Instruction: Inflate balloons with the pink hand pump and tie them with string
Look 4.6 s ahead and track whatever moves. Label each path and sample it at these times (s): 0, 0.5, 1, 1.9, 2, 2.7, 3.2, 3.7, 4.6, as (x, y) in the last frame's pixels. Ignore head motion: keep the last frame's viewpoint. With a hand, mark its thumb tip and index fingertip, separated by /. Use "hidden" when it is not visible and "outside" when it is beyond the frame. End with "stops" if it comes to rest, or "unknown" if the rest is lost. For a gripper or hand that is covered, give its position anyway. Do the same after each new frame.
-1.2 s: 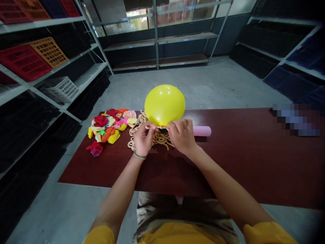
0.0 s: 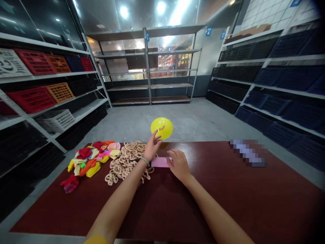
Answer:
yellow inflated balloon: (162, 127) (156, 141) stops
red printed balloon: (71, 183) (71, 183) (66, 185) (118, 175) (131, 169) (145, 167) (153, 166) (141, 160) (122, 154)
left hand: (162, 141)/(158, 131) (142, 150)/(144, 149) (76, 184)/(76, 180) (113, 176)/(109, 175) (126, 170)/(124, 165) (143, 165)/(141, 161) (153, 176)/(162, 183) (146, 163)/(150, 158) (132, 154)/(131, 151)
right hand: (168, 158)/(167, 153) (163, 164)/(160, 161) (124, 183)/(119, 182) (134, 171)/(129, 167) (145, 165)/(141, 159) (156, 165)/(153, 164) (158, 162)/(157, 162) (153, 165)/(154, 162) (164, 167)/(161, 155)

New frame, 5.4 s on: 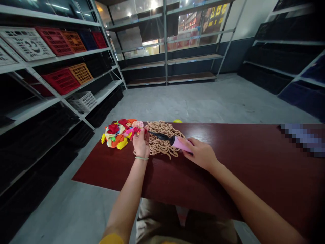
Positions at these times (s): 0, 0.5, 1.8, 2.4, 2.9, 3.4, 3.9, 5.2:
red printed balloon: (137, 132) (136, 132) (144, 132) (143, 134) (121, 127) (129, 121) (117, 125) (131, 121)
left hand: (143, 128)/(141, 127) (146, 128)/(141, 125) (151, 130)/(152, 129) (150, 129)/(155, 131) (138, 122)/(138, 126) (152, 126)/(153, 130) (141, 125)/(140, 129) (156, 129)/(157, 134)
right hand: (186, 150)/(180, 138) (185, 151)/(179, 138) (183, 152)/(178, 139) (179, 152)/(178, 138) (191, 145)/(187, 133) (183, 151)/(182, 139) (190, 146)/(187, 135) (183, 151)/(183, 142)

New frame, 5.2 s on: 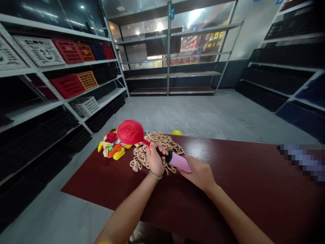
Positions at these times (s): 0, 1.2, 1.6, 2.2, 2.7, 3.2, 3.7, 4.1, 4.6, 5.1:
red printed balloon: (131, 132) (125, 139) (108, 140) (108, 138) (131, 128) (105, 140) (121, 128) (102, 140) (103, 134) (122, 123)
pink hand pump: (176, 160) (179, 154) (177, 156) (177, 155) (174, 158) (179, 155) (171, 158) (177, 157) (174, 156) (174, 159)
left hand: (154, 142)/(155, 147) (150, 138)/(150, 142) (135, 138)/(134, 141) (136, 138)/(136, 140) (153, 141)/(154, 145) (132, 138)/(132, 141) (148, 139)/(149, 144) (133, 138)/(134, 142) (138, 139)/(140, 142) (150, 141)/(152, 145)
right hand: (181, 167)/(182, 157) (189, 159)/(189, 150) (185, 163)/(187, 153) (185, 162)/(187, 152) (180, 166)/(182, 155) (189, 160)/(190, 151) (179, 165)/(181, 154) (185, 164)/(187, 154) (183, 164)/(184, 153) (179, 166)/(181, 154)

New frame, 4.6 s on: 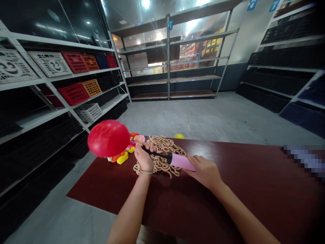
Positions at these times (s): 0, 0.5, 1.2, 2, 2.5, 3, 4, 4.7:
red printed balloon: (109, 138) (126, 128) (111, 149) (117, 164) (137, 131) (120, 141) (130, 134) (115, 143)
pink hand pump: (177, 160) (177, 162) (177, 162) (180, 161) (187, 159) (175, 160) (181, 159) (173, 160)
left hand: (141, 143)/(143, 146) (153, 144)/(155, 149) (144, 144)/(146, 148) (146, 144)/(149, 148) (150, 143)/(152, 147) (155, 144)/(157, 147) (151, 143)/(154, 146) (154, 145)/(155, 149)
right hand: (186, 167)/(187, 157) (182, 170)/(183, 158) (184, 169)/(185, 157) (187, 168)/(188, 156) (194, 165)/(194, 154) (182, 168)/(183, 156) (189, 166)/(190, 156) (181, 167)/(182, 156)

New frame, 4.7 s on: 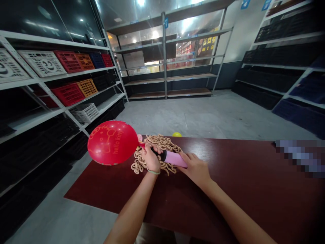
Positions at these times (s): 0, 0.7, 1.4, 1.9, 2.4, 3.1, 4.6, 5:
red printed balloon: (113, 142) (112, 144) (107, 148) (105, 148) (118, 131) (118, 142) (134, 117) (119, 114)
pink hand pump: (171, 157) (173, 158) (173, 157) (184, 153) (174, 157) (172, 156) (179, 154) (177, 152)
left hand: (151, 143)/(152, 147) (149, 143)/(150, 147) (140, 143)/(142, 147) (141, 141)/(142, 145) (151, 142)/(154, 147) (147, 138)/(152, 142) (157, 130)/(160, 136) (145, 122)/(147, 127)
right hand: (179, 164)/(179, 153) (181, 163)/(181, 153) (182, 163)/(182, 153) (194, 157)/(191, 149) (182, 163)/(181, 152) (181, 163)/(181, 150) (184, 162)/(187, 153) (184, 162)/(186, 152)

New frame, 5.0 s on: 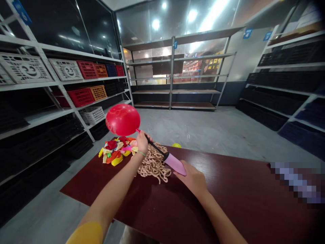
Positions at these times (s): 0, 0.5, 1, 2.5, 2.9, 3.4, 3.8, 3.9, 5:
red printed balloon: (123, 120) (136, 125) (111, 129) (131, 122) (122, 135) (126, 126) (130, 141) (131, 139) (114, 128)
left hand: (145, 130)/(146, 134) (157, 141)/(159, 146) (141, 129)/(142, 134) (148, 136)/(147, 139) (151, 135)/(152, 141) (143, 132)/(143, 136) (156, 141)/(158, 146) (157, 142)/(159, 147) (140, 136)/(142, 140)

